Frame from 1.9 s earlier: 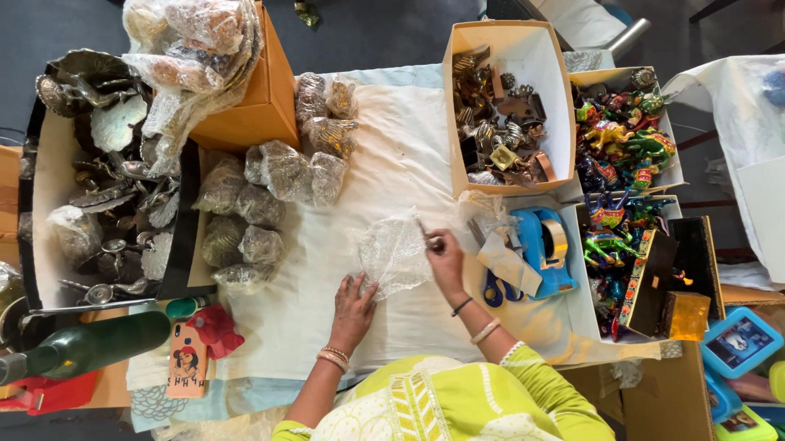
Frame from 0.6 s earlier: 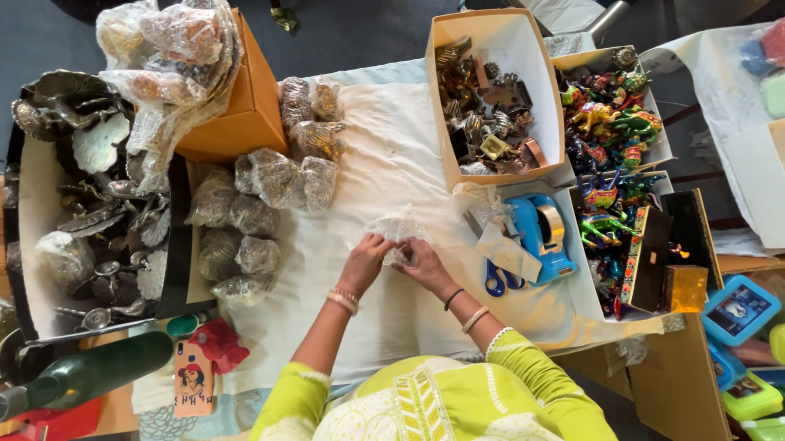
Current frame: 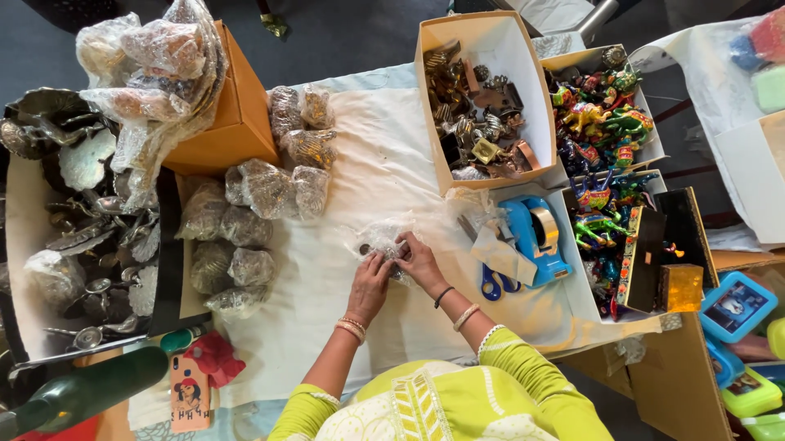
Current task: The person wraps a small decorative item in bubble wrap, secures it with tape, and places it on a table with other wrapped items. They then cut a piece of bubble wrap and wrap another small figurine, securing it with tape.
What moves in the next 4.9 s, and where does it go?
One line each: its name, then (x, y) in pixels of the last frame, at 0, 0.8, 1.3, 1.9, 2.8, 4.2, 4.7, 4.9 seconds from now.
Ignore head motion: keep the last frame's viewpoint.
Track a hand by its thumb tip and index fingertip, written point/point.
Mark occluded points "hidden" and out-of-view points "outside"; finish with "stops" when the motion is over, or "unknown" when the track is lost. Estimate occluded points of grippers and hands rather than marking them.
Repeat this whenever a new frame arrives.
small sheet of bubble wrap: (383, 243) (385, 254) (385, 249) (394, 258) stops
left hand: (387, 274)/(390, 259) (394, 275)/(390, 259) (392, 273)/(390, 260) (394, 272)/(385, 241) (386, 261)/(377, 255) (401, 284)/(397, 257) stops
right hand: (395, 259)/(399, 241) (400, 259)/(398, 249) (403, 251)/(402, 249) (403, 259)/(402, 241) (399, 272)/(398, 261) (405, 281)/(400, 268) (425, 287)/(424, 268) (417, 268)/(421, 261)

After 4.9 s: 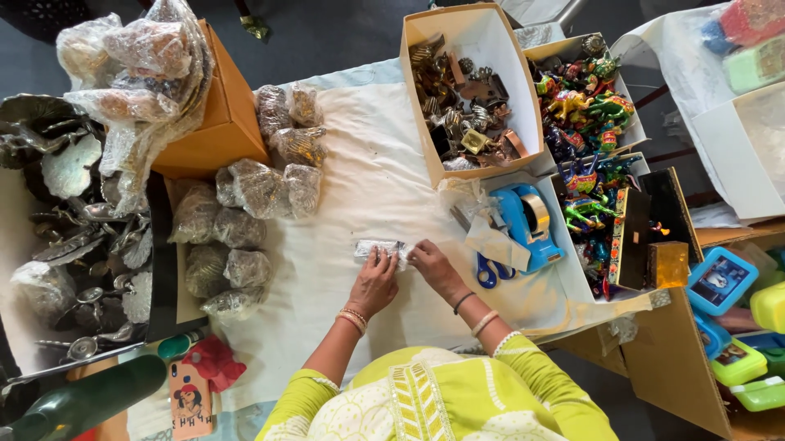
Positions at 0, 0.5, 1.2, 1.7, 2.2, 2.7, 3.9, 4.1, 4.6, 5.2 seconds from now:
piece of clear tape: hidden hidden hidden hidden hidden hidden hidden hidden (543, 236) (546, 259)
left hand: (392, 280)/(394, 253) (387, 275)/(388, 252) (386, 268)/(390, 254) (386, 272)/(389, 253) (385, 270)/(389, 253) (388, 277)/(389, 251) (379, 270)/(379, 250) (378, 269)/(379, 248) (381, 263)/(378, 243) (384, 266)/(378, 243)
right hand: (409, 262)/(412, 255) (395, 249)/(394, 243) (404, 250)/(403, 240) (391, 264)/(392, 243) (393, 256)/(392, 241) (397, 255)/(391, 244) (544, 245)/(547, 238) (541, 242)/(544, 239) (547, 242)/(548, 241) (545, 265)/(547, 264)

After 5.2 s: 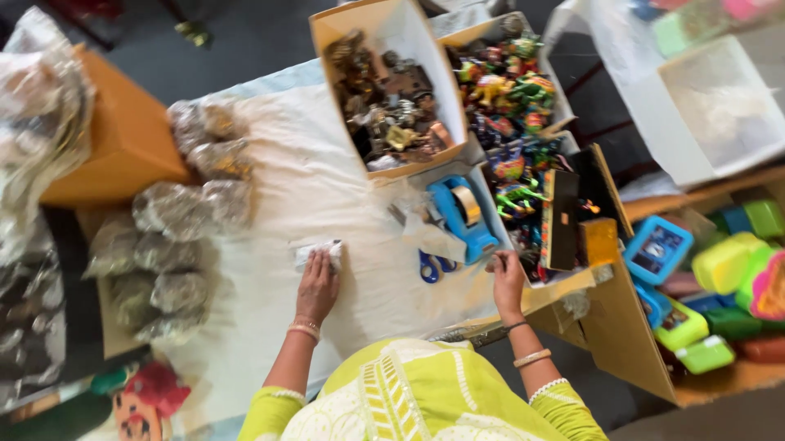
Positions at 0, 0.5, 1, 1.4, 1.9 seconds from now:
piece of clear tape: (494, 250) (441, 279) (333, 253) (328, 254) (336, 251)
right hand: (493, 256)/(495, 255) (438, 288)/(441, 286) (331, 250)/(335, 248) (329, 254)/(332, 250) (339, 252)/(337, 238)

